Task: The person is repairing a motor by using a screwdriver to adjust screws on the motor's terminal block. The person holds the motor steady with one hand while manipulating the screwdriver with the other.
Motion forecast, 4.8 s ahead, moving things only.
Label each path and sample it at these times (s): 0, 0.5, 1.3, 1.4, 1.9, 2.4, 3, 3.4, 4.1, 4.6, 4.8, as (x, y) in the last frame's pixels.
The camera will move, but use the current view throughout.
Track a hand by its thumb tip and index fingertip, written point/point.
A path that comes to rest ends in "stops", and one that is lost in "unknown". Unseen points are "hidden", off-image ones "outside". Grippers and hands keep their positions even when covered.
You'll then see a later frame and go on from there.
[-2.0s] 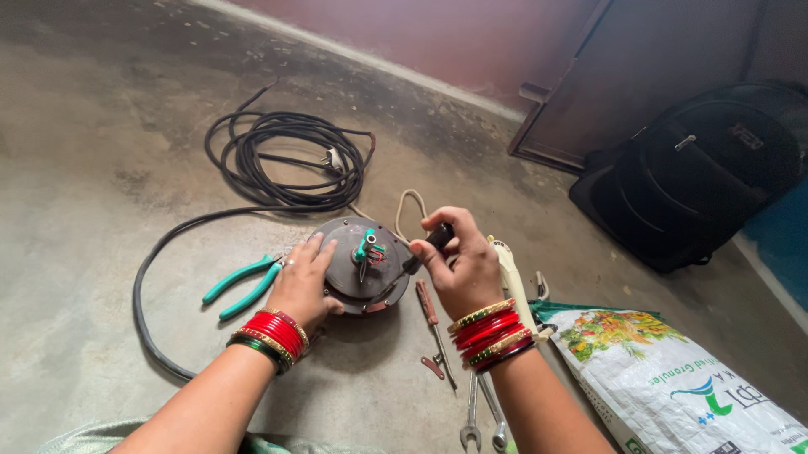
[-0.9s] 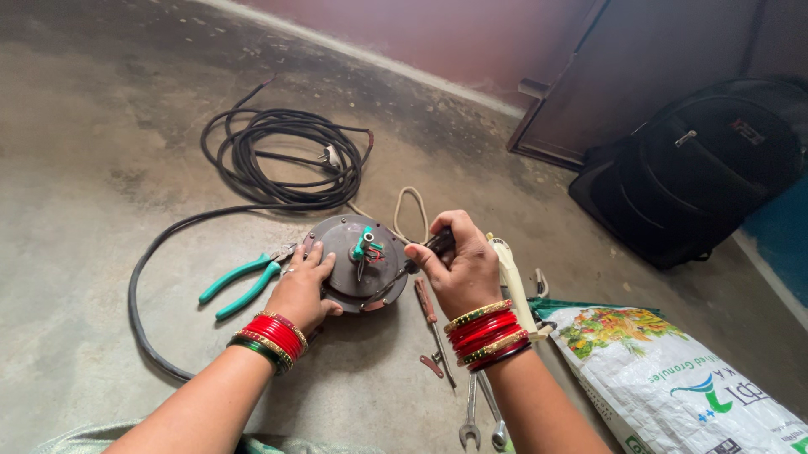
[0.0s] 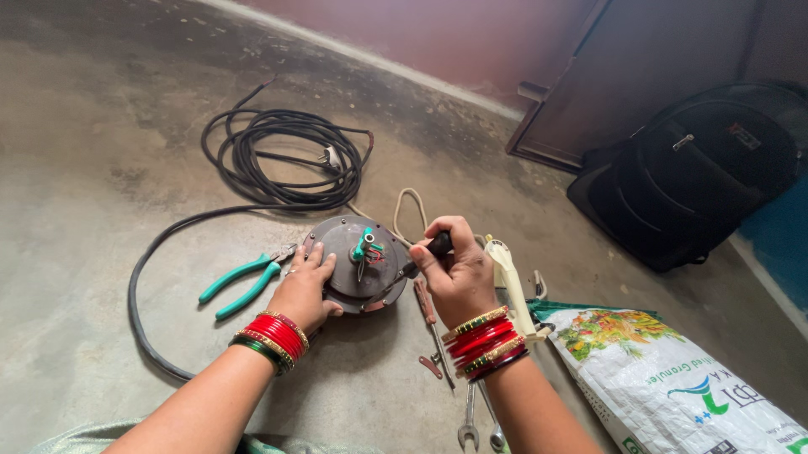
left hand: (337, 314)/(333, 255) (337, 314)/(332, 255) (338, 313)/(333, 255) (338, 314)/(334, 255) (339, 313)/(333, 254) (338, 312)/(333, 253) (336, 311)/(331, 251) (336, 310)/(330, 250) (340, 305)/(330, 250) (337, 296)/(329, 249) (336, 295)/(330, 248)
right hand: (413, 245)/(430, 233) (412, 248)/(420, 228) (412, 243)/(434, 223) (418, 260)/(434, 221) (415, 252)/(439, 220) (411, 246)/(426, 216) (407, 257)/(416, 219) (401, 243)/(428, 221) (409, 248)/(410, 213) (399, 240)/(425, 195) (406, 245)/(412, 208)

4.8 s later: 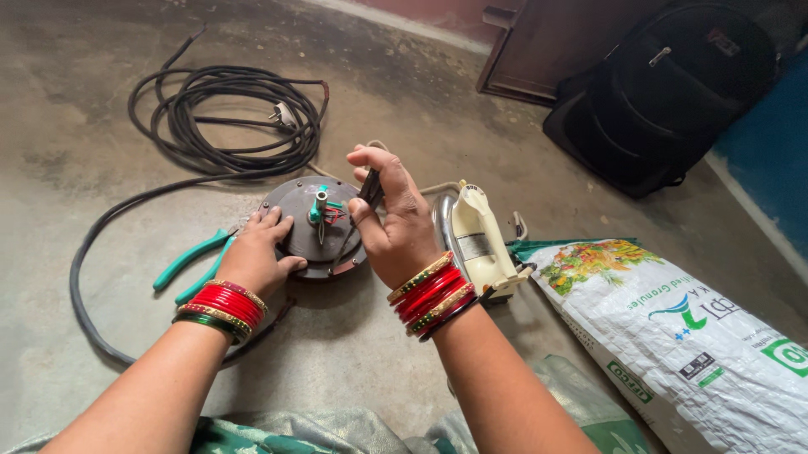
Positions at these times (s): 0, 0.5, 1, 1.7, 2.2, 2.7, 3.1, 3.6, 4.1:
black-handled screwdriver: (360, 207) (353, 202) (343, 201) (346, 195) (345, 207) (341, 206) (355, 204) (366, 212) (349, 203)
right hand: (355, 197)/(354, 153) (337, 176)/(358, 147) (323, 179)/(340, 148) (325, 174)/(349, 146) (325, 184)/(338, 159) (331, 193)/(324, 156) (338, 182)/(358, 159) (352, 184)/(379, 160) (331, 194)/(357, 157)

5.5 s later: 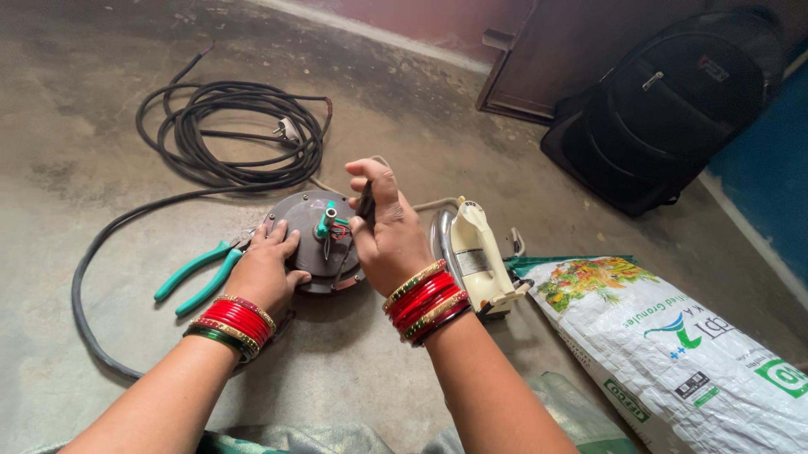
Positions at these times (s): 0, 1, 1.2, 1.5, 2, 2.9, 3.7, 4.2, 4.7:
black-handled screwdriver: (360, 219) (363, 228) (362, 230) (360, 223) (378, 231) (361, 227) (362, 218) (358, 221) (351, 225)
right hand: (353, 216)/(353, 163) (360, 207)/(365, 170) (344, 221)/(372, 199) (366, 214)/(368, 167) (373, 203)/(395, 187) (352, 216)/(366, 183) (355, 215)/(364, 163) (351, 221)/(351, 183) (335, 228)/(349, 160)

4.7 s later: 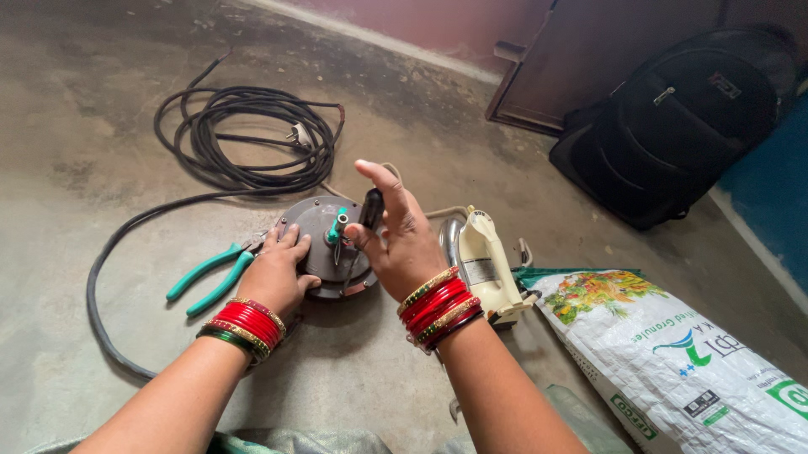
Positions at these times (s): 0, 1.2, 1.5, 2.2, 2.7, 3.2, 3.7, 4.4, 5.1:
black-handled screwdriver: (362, 230) (372, 241) (370, 237) (377, 241) (375, 242) (366, 236) (378, 244) stops
left hand: (316, 284)/(306, 237) (316, 284)/(307, 237) (314, 284)/(306, 237) (316, 284)/(307, 236) (368, 289)/(361, 269) (359, 278)/(363, 266) (361, 281)/(358, 270) (357, 286)/(363, 272) (359, 288)/(366, 273)
right hand: (346, 232)/(362, 165) (367, 212)/(377, 204) (376, 226)/(370, 195) (358, 214)/(398, 203) (344, 218)/(400, 228) (364, 219)/(358, 187) (359, 223)/(395, 216) (355, 229)/(389, 218) (357, 222)/(395, 212)

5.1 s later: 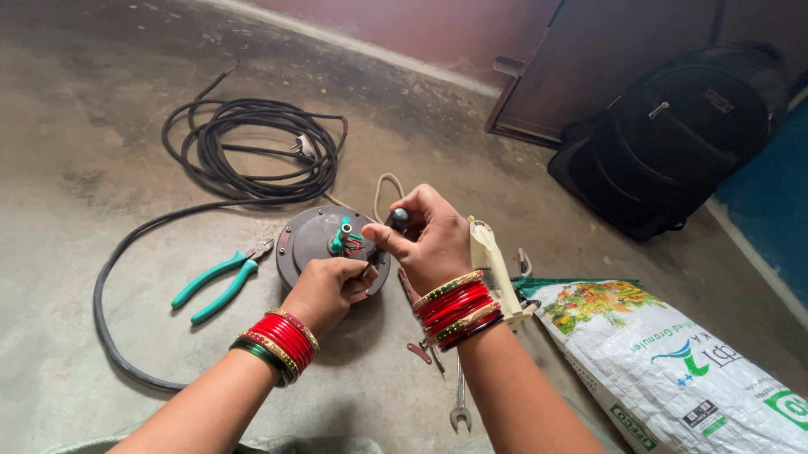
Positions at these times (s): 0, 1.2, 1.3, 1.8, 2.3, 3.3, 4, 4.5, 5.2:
black-handled screwdriver: (379, 251) (377, 247) (377, 247) (369, 241) (380, 243) (375, 231) (378, 224) (381, 233) (385, 230)
left hand: (362, 294)/(369, 279) (355, 292)/(369, 280) (362, 290)/(368, 280) (363, 289)/(363, 279) (363, 283)/(360, 275) (368, 246)/(379, 223) (367, 252)/(379, 237) (372, 251)/(383, 231) (380, 259)/(392, 235)
right hand: (363, 229)/(400, 219) (362, 222)/(405, 216) (365, 222)/(409, 218) (374, 232)/(365, 200) (381, 224)/(385, 201) (384, 221)/(374, 189) (369, 227)/(372, 196) (387, 225)/(383, 196) (384, 223)/(383, 194)

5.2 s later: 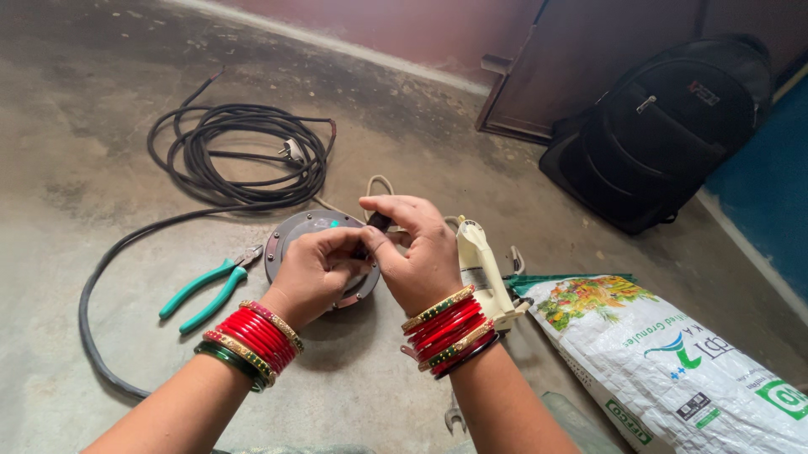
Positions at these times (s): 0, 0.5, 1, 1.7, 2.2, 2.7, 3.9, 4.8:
black-handled screwdriver: (370, 235) (374, 242) (366, 241) (365, 246) (369, 247) (374, 248) (400, 253) (400, 270)
left hand: (368, 263)/(380, 239) (365, 263)/(381, 236) (361, 262)/(377, 240) (370, 269)/(380, 247) (364, 273)/(373, 250) (357, 275)/(356, 253) (300, 306)/(285, 252) (299, 306)/(285, 256)
right hand: (369, 227)/(367, 198) (377, 233)/(373, 202) (374, 230)/(375, 199) (372, 238)/(370, 203) (377, 238)/(378, 205) (386, 232)/(394, 202) (427, 221)/(429, 197) (418, 275)/(422, 269)

